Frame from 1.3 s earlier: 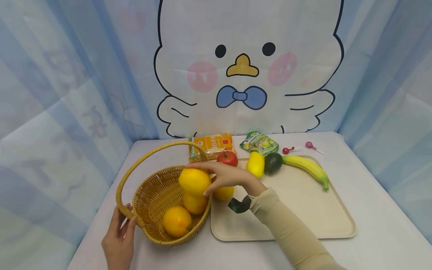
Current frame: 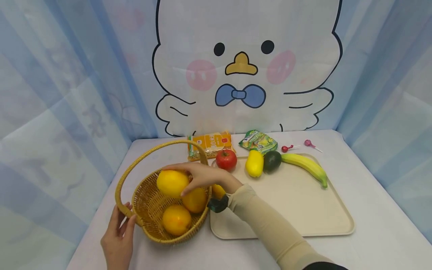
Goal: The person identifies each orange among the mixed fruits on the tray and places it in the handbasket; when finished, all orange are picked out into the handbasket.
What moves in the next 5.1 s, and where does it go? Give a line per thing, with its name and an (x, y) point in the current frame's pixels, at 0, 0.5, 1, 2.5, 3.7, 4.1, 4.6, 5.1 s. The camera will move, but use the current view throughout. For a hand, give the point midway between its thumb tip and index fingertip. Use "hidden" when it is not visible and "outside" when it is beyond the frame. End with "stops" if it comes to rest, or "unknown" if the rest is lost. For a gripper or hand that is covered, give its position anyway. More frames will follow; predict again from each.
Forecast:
orange: (173, 183) (164, 184) (160, 185) (156, 191) (157, 196) stops
right hand: (173, 181) (164, 182) (160, 183) (156, 190) (156, 195) (156, 194) (158, 188) (160, 184)

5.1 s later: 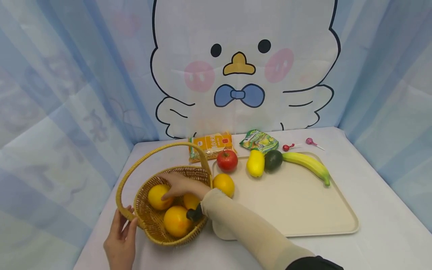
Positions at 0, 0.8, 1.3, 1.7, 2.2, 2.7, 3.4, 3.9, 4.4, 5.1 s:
right hand: (161, 186) (170, 182) (175, 181) (187, 179) (206, 176) (224, 173) (225, 177) (223, 180) (223, 183) (223, 183)

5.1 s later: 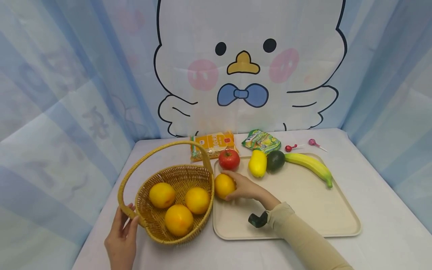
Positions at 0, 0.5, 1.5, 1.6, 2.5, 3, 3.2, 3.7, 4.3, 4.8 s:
orange: (225, 186) (225, 185) (226, 173) (226, 172) (223, 172) (217, 174) (214, 175) (207, 176) (196, 175) (190, 174)
right hand: (224, 183) (225, 183) (225, 171) (225, 171) (222, 172) (217, 174) (214, 175) (208, 175) (197, 174) (191, 172)

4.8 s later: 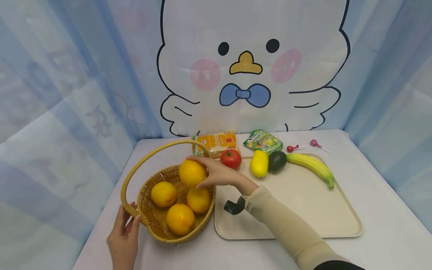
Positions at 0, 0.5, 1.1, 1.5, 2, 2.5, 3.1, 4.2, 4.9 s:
orange: (192, 173) (188, 173) (185, 174) (185, 176) (183, 178) (182, 180) (184, 183) stops
right hand: (193, 172) (188, 171) (185, 171) (185, 174) (183, 176) (182, 178) (185, 179) (185, 174) (187, 174)

